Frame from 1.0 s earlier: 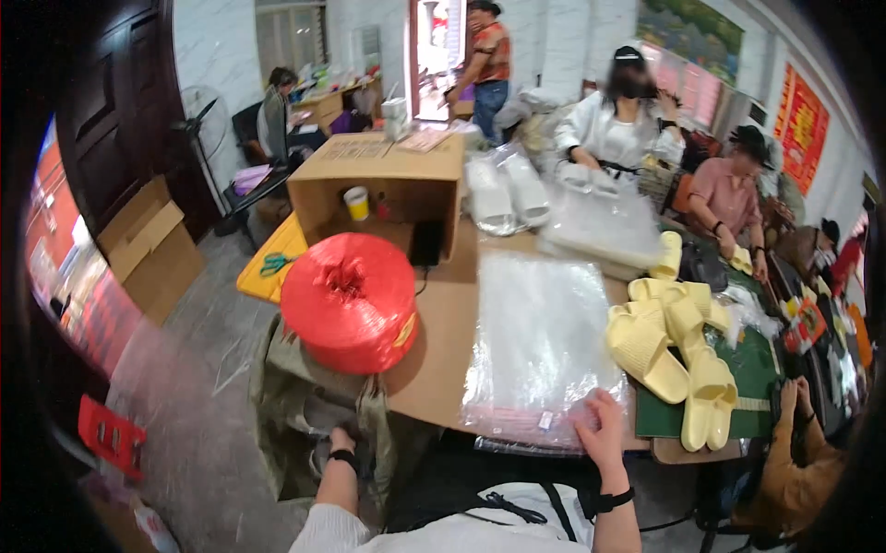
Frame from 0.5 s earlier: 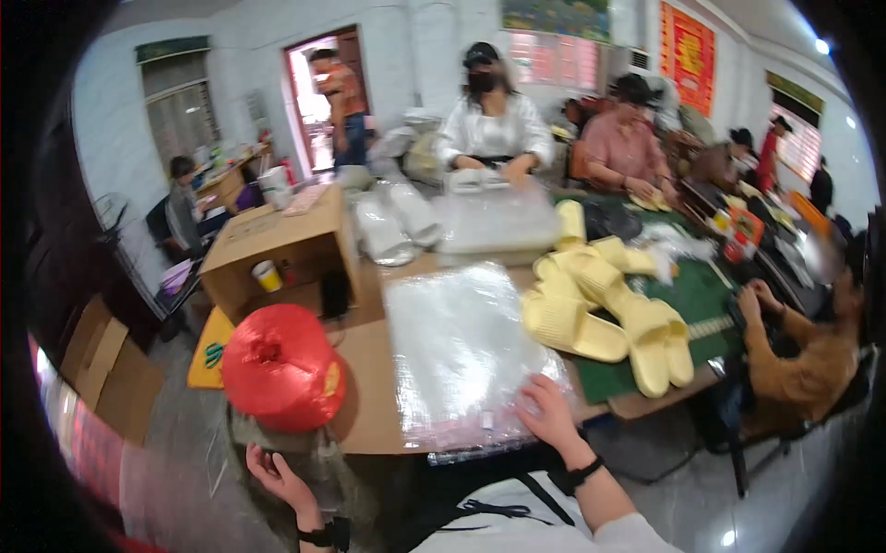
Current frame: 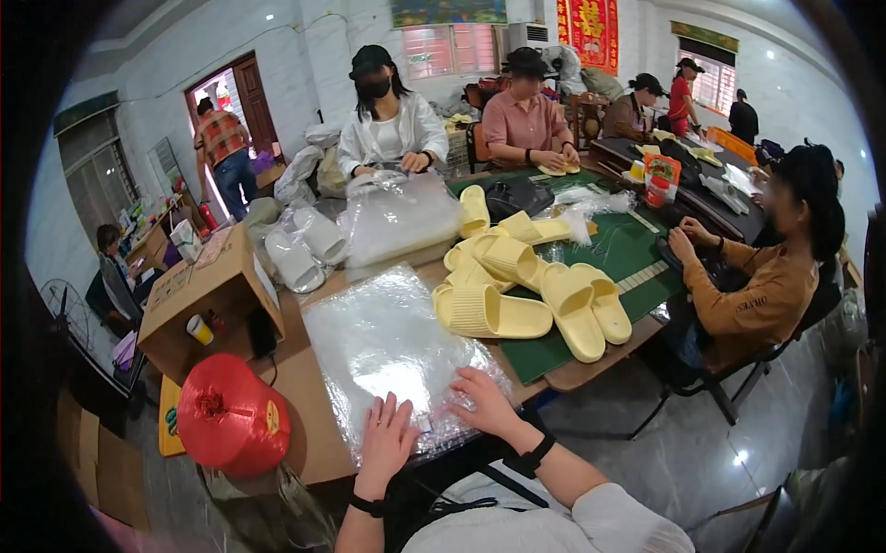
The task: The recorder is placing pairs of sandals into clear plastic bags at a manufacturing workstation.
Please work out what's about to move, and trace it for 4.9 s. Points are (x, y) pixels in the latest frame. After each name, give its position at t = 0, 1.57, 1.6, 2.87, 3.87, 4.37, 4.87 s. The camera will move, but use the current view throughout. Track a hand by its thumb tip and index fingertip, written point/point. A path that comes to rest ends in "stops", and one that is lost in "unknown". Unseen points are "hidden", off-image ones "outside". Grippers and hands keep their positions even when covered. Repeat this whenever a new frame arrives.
pair of yellow sandals: (584, 307) (592, 321) (586, 330) (485, 428) (394, 369) stops
clear plastic bag: (395, 357) (395, 357) (395, 357) (387, 359) (389, 369) (401, 373) (407, 378)
left hand: (415, 429)/(407, 403) (427, 431)/(413, 404) (429, 430)/(415, 404) (408, 426)/(413, 416) (441, 457)/(457, 447) (363, 445)/(349, 431) (365, 444)/(370, 447)
right hand: (453, 406)/(455, 387) (603, 321)/(600, 316) (600, 331)/(596, 321) (496, 440)/(503, 432) (391, 366)/(405, 366) (438, 447)/(430, 424) (490, 375)/(490, 378)

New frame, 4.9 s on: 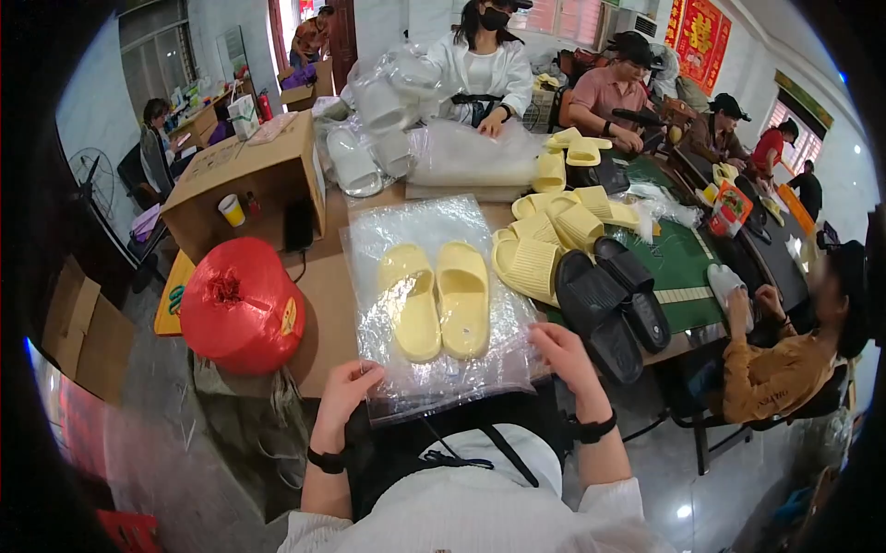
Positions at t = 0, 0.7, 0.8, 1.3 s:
clear plastic bag: (440, 312) (433, 290) (441, 295) (438, 306)
left hand: (380, 370)/(383, 373) (347, 350)/(355, 347) (358, 356)/(363, 351) (391, 362)/(385, 346)
right hand: (532, 336)/(529, 339) (535, 313)/(529, 313) (540, 313)/(535, 308) (485, 351)/(498, 330)

